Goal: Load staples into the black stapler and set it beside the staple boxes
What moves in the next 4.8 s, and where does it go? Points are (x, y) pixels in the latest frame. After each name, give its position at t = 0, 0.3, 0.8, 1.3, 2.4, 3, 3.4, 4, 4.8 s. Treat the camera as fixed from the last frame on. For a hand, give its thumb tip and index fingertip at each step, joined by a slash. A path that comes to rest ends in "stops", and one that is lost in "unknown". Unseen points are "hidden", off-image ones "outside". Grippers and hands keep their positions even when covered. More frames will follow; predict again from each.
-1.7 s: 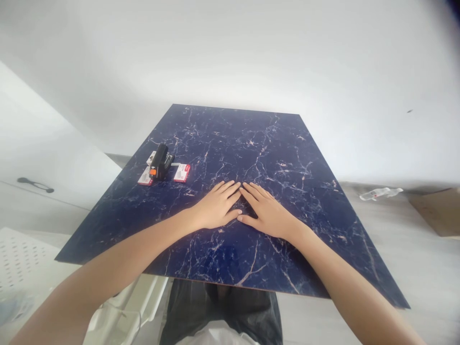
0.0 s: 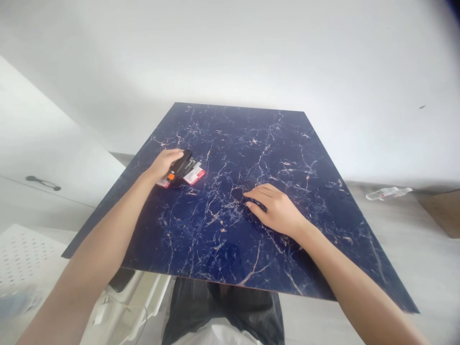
black stapler with orange button: (180, 167) (224, 197) (230, 199) (231, 189) (232, 188) (232, 188) (229, 188) (230, 187) (247, 189)
flat red and white staple box: (194, 174) (234, 213) (238, 218) stops
flat red and white staple box: (163, 182) (197, 208) stops
small white box with black pictures: (183, 168) (197, 174) (227, 185) (231, 178) stops
silver strip of staples: hidden hidden hidden (257, 209) (252, 197) (257, 197) hidden hidden hidden
left hand: (186, 155)/(189, 157) (228, 188)/(238, 183) (214, 207)/(234, 194) (218, 191)/(227, 182) (220, 191)/(229, 182) (220, 192)/(228, 181) (215, 192)/(217, 185) (217, 190)/(217, 185) (229, 227)/(228, 219)
right hand: (251, 203)/(242, 197) (253, 200)/(243, 191) (248, 204)/(240, 190) (265, 204)/(267, 196) (261, 199)/(256, 200) (269, 196)/(265, 197) (259, 207)/(254, 207) (241, 218)/(245, 209) (248, 201)/(255, 194)

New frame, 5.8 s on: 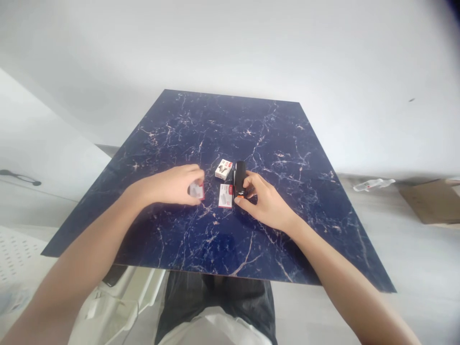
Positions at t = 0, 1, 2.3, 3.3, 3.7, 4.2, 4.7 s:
black stapler with orange button: (239, 179) (240, 179) (266, 170) (330, 156) (332, 154) (331, 157) (330, 161)
flat red and white staple box: (226, 196) (226, 196) (253, 185) hidden hidden hidden (313, 178)
flat red and white staple box: (196, 191) (227, 187) (253, 175) (314, 166) (318, 167) (317, 168) (314, 170)
small white box with black pictures: (224, 170) (227, 171) (253, 159) (314, 154) (315, 156) (307, 155) (307, 155)
left hand: (201, 200)/(200, 188) (224, 196)/(229, 176) (250, 194)/(261, 161) (314, 182)/(316, 144) (320, 183)/(317, 140) (298, 181)/(300, 167) (221, 177)/(223, 162)
right hand: (241, 199)/(246, 192) (240, 200)/(244, 192) (261, 186)/(266, 157) (323, 166)/(325, 154) (328, 158)/(337, 149) (306, 162)/(302, 159) (242, 189)/(247, 161)

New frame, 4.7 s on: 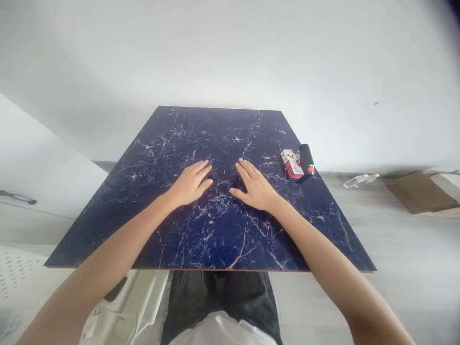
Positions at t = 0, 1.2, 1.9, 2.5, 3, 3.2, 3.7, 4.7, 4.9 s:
black stapler with orange button: (307, 160) (307, 160) (307, 160) (307, 160) (299, 155) (275, 153) (187, 160) (160, 166) (162, 166)
flat red and white staple box: (295, 175) (295, 175) (295, 175) (295, 175) (287, 174) (265, 174) (175, 183) (135, 186) (123, 187)
flat red and white staple box: (295, 168) (295, 168) (295, 168) (295, 168) (287, 166) (265, 166) hidden hidden (141, 184)
small white box with black pictures: (288, 156) (288, 156) (288, 156) (288, 156) (282, 155) (260, 155) (176, 162) (153, 163) (148, 163)
right hand: (232, 190)/(236, 165) (228, 197)/(228, 177) (228, 197)/(227, 177) (241, 178)/(241, 163) (292, 163)/(298, 167) (270, 160)/(275, 163) (182, 166)/(191, 168) (173, 158)/(165, 158) (181, 154)/(173, 154)

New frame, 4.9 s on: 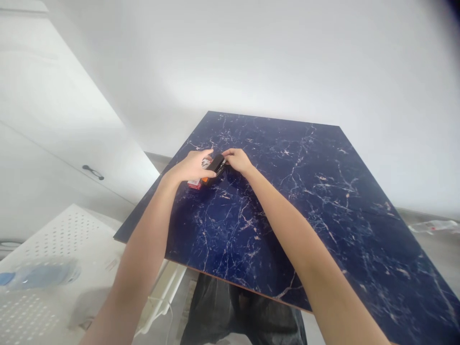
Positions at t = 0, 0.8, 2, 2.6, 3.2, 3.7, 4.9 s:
black stapler with orange button: (214, 167) (215, 166) (212, 164) (209, 166) (211, 164) (202, 160) (208, 160)
flat red and white staple box: (194, 181) hidden hidden (195, 154) (225, 174) (211, 173) (213, 173)
silver strip of staples: hidden (229, 162) hidden (211, 184) stops
left hand: (214, 174)/(214, 149) (216, 173)/(222, 160) (211, 177)/(212, 155) (200, 167)/(197, 152) (210, 157)/(206, 153) (210, 160)/(202, 161) (217, 158)/(212, 148)
right hand: (230, 158)/(222, 157) (239, 156)/(237, 155) (224, 169)/(216, 157) (223, 175)/(218, 169) (231, 176)/(229, 166) (220, 178)/(217, 166) (331, 256)/(319, 224)

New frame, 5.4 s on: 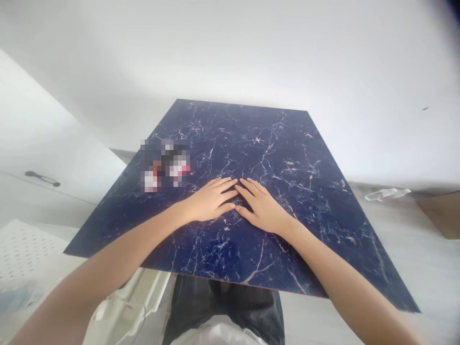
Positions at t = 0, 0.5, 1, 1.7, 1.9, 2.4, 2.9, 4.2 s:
black stapler with orange button: (167, 161) (167, 161) (169, 157) (206, 171) (224, 194) (227, 193) (230, 193) (237, 190)
flat red and white staple box: (151, 181) (151, 181) (151, 181) (176, 202) (181, 216) stops
flat red and white staple box: (180, 170) (180, 170) (180, 170) (207, 188) (218, 211) stops
small white box with black pictures: (167, 152) (167, 152) (167, 152) (212, 175) (228, 183) (231, 180) stops
silver strip of staples: (175, 182) (175, 182) (175, 182) (194, 197) (199, 211) (201, 211) (201, 211) (230, 203)
left hand: (237, 206)/(241, 191) (236, 207)/(240, 192) (166, 142)/(172, 135) (208, 173)/(216, 166) (221, 188)/(232, 179) (215, 197)/(221, 191) (213, 194)/(217, 191) (234, 211)/(229, 200)
right hand: (238, 207)/(234, 186) (238, 206)/(235, 186) (238, 207)/(235, 186) (238, 206)/(235, 188) (251, 191)/(246, 182) (241, 200)/(239, 191) (258, 200)/(250, 189) (241, 210)/(231, 207)

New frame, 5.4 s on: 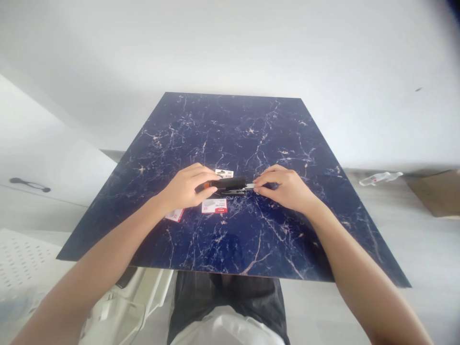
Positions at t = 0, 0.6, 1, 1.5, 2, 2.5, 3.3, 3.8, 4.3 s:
black stapler with orange button: (227, 184) (227, 184) (225, 185) (225, 185) (238, 183) stops
flat red and white staple box: (175, 215) (175, 215) (175, 215) (175, 215) (175, 215) (175, 215) (175, 215) (175, 215) (195, 201)
flat red and white staple box: (214, 206) (214, 206) (214, 206) (214, 206) (223, 212) (221, 195) (226, 199) (226, 199) (226, 195)
left hand: (214, 187)/(219, 181) (215, 189)/(220, 182) (211, 194)/(217, 177) (211, 192)/(219, 177) (229, 205)/(234, 177) (209, 191)/(216, 180) (223, 208)/(235, 190) (219, 207)/(231, 192) (194, 213)/(208, 192)
right hand: (257, 188)/(255, 188) (262, 184)/(259, 187) (263, 190)/(261, 193) (240, 212)/(245, 209) (247, 186)/(244, 176) (237, 201)/(238, 169) (242, 203)/(237, 175) stops

